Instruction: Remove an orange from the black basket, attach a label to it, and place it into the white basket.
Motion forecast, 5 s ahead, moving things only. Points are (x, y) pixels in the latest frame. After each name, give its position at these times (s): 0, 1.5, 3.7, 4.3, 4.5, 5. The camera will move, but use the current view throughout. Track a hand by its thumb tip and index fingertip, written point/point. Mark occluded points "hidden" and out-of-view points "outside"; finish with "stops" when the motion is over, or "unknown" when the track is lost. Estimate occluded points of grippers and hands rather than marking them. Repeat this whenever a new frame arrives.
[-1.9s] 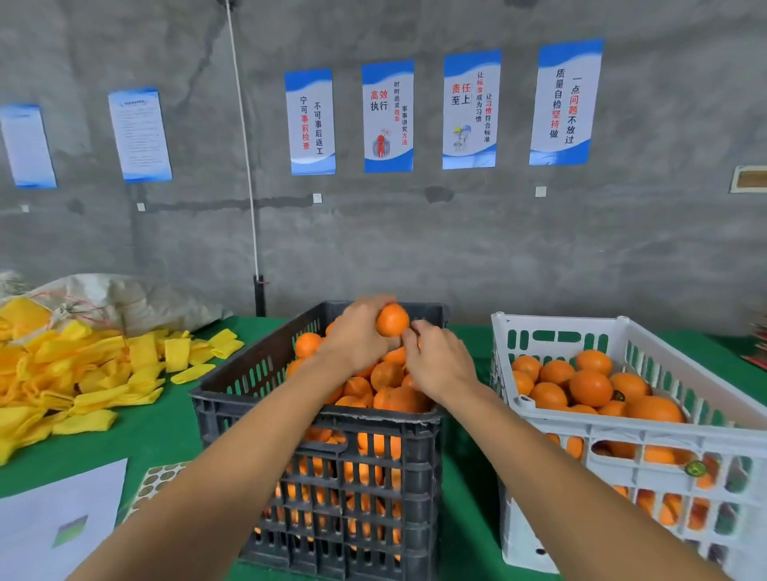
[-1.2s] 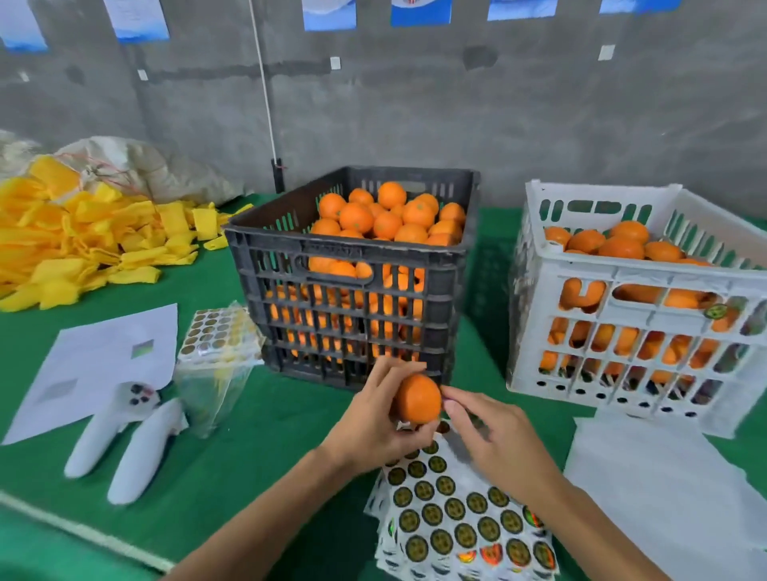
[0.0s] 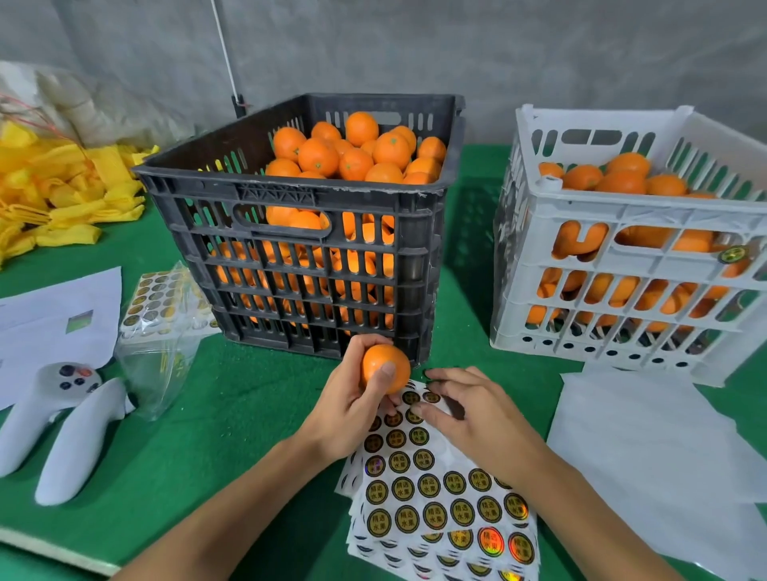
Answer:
orange: (386, 368) (526, 249) (659, 196) stops
orange: hidden hidden (456, 359) (424, 397) stops
left hand: (390, 361)/(390, 346) (543, 194)/(565, 195) (493, 401)/(464, 325) (430, 386)/(427, 374) stops
right hand: (416, 403)/(424, 384) (509, 257)/(558, 179) (487, 348)/(467, 320) (465, 405)/(467, 392) (471, 396)/(469, 397) (471, 394)/(467, 406)

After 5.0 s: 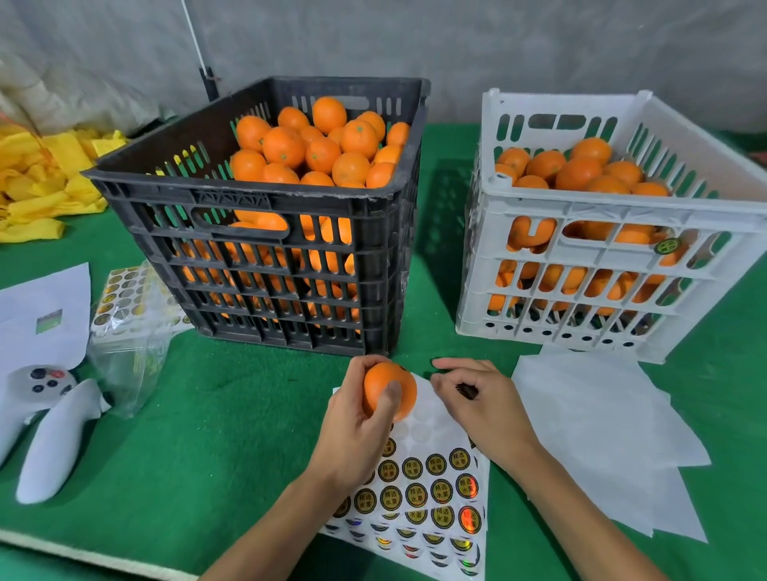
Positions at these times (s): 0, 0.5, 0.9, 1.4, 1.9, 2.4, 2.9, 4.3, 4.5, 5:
orange: (389, 391) (390, 391) (391, 391) (390, 395) (397, 397) (395, 401) (396, 373) hidden hidden hidden
round sticker label: (466, 391) (461, 392) (450, 367) (411, 395) (427, 371) hidden hidden hidden hidden hidden
left hand: (392, 381)/(392, 367) (392, 380)/(392, 367) (394, 384)/(394, 367) (403, 387)/(402, 369) (404, 396)/(402, 367) (409, 402)/(404, 371) (425, 380)/(414, 341) (263, 169)/(247, 159) (259, 182)/(249, 167) (302, 179)/(280, 144)
right hand: (434, 380)/(430, 391) (425, 383)/(424, 382) (455, 366)/(446, 367) (419, 389)/(401, 369) (432, 379)/(431, 368) (421, 389)/(410, 374) (403, 417)/(410, 360) (357, 148)/(351, 168) (353, 147)/(360, 164) (346, 106)/(349, 136)

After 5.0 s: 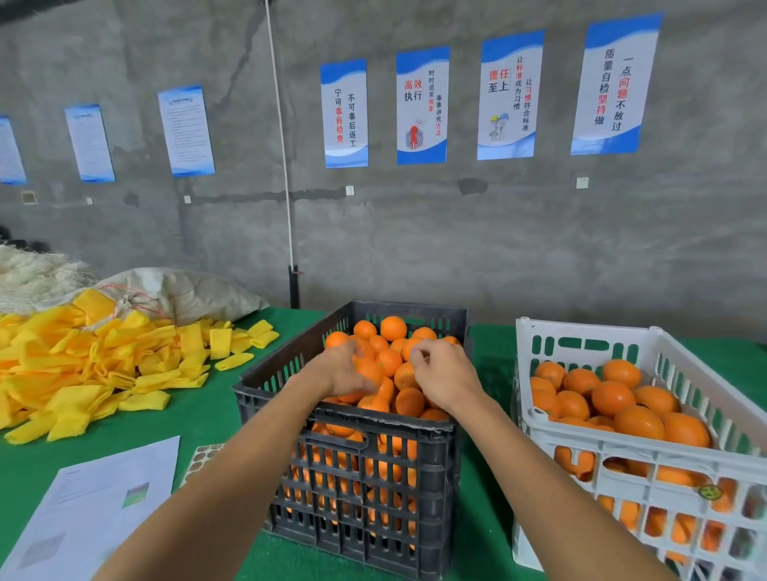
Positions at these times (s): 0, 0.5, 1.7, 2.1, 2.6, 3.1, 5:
orange: (364, 375) (441, 471) outside outside outside (433, 560) hidden
left hand: (374, 392)/(360, 361) (457, 498)/(429, 427) outside/(395, 558) outside/(399, 560) outside/(410, 561) outside/(427, 529) unknown
right hand: (414, 349)/(416, 370) (430, 496)/(457, 434) outside outside outside/(434, 547) outside/(451, 527) (439, 377)/(412, 376)

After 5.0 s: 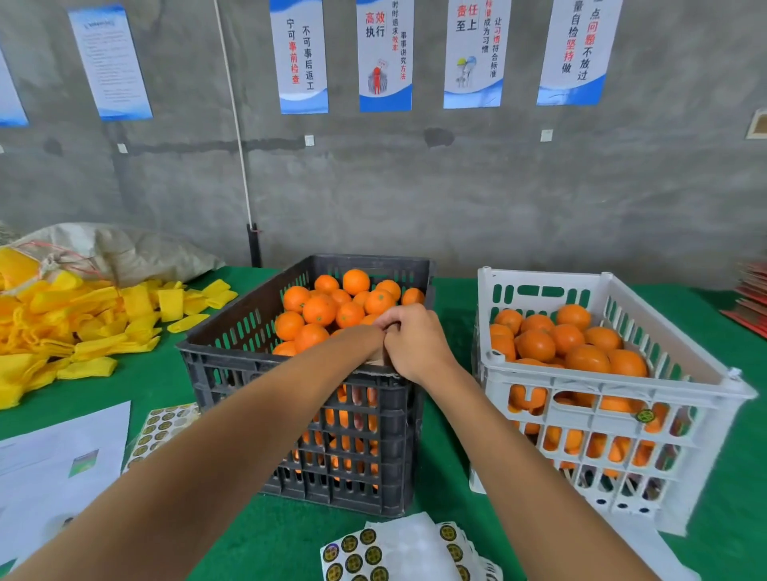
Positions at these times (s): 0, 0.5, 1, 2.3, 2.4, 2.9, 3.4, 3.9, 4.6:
orange: hidden (421, 303) (428, 489) (385, 516) (385, 514) (384, 510) (384, 507) (385, 507) (404, 516)
right hand: (401, 326)/(374, 326) (428, 299)/(439, 274) (436, 531)/(439, 475) outside outside outside/(410, 580) outside outside (456, 519)/(451, 524)

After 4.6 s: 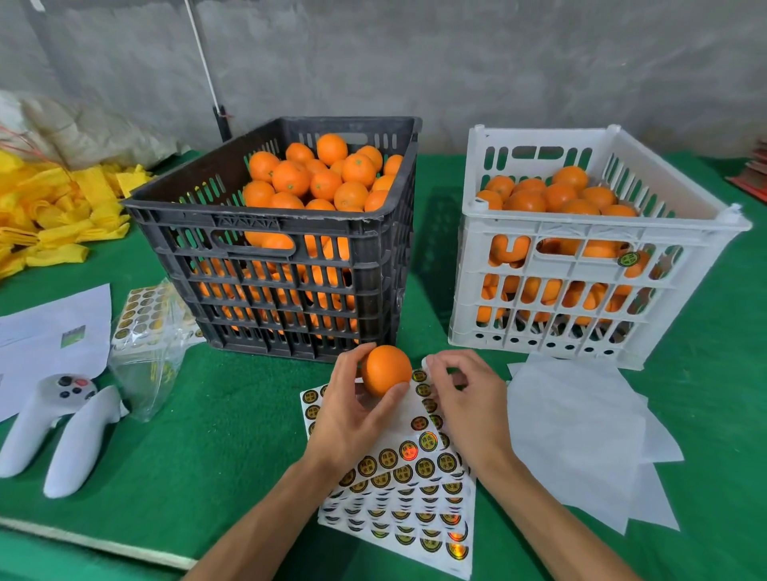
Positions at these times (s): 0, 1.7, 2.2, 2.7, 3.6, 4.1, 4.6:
orange: (387, 370) (505, 175) stops
orange: hidden hidden hidden hidden (416, 369) (382, 372) (382, 371)
left hand: (402, 385)/(376, 347) (361, 241)/(352, 252) unknown
right hand: (431, 361)/(426, 365) (365, 175)/(354, 183) (356, 157)/(363, 178) (359, 152)/(365, 173) (415, 394)/(424, 337) (407, 437)/(403, 397) (409, 430)/(414, 405)

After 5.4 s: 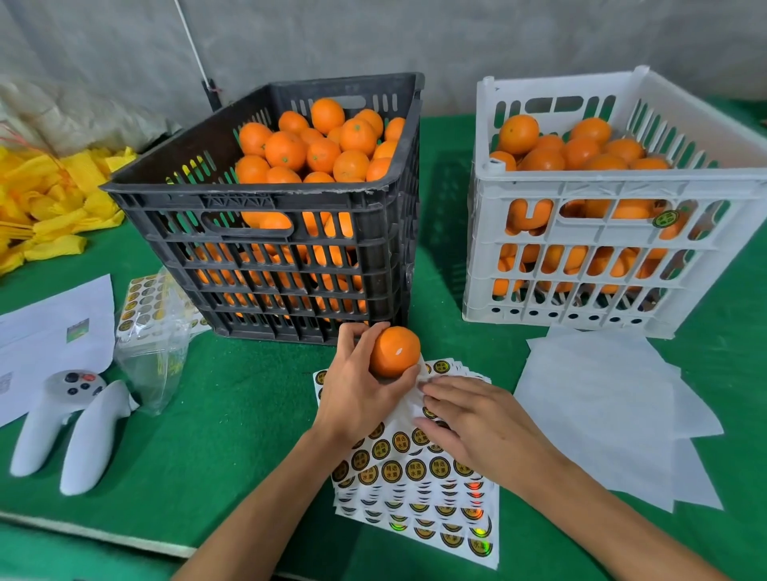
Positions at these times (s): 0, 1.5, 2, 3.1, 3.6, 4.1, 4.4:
orange: (394, 351) (410, 347) (543, 115) (667, 161) stops
left hand: (416, 369)/(386, 325) (430, 373)/(405, 316) (561, 107)/(584, 36) (367, 216)/(357, 219) (354, 209)/(352, 201) (354, 202)/(346, 195) (382, 85)/(377, 50)
right hand: (420, 426)/(428, 399) (408, 380)/(427, 320) (570, 110)/(597, 42) (366, 119)/(345, 131) (363, 121)/(351, 142) (368, 122)/(353, 141) (366, 56)/(374, 44)

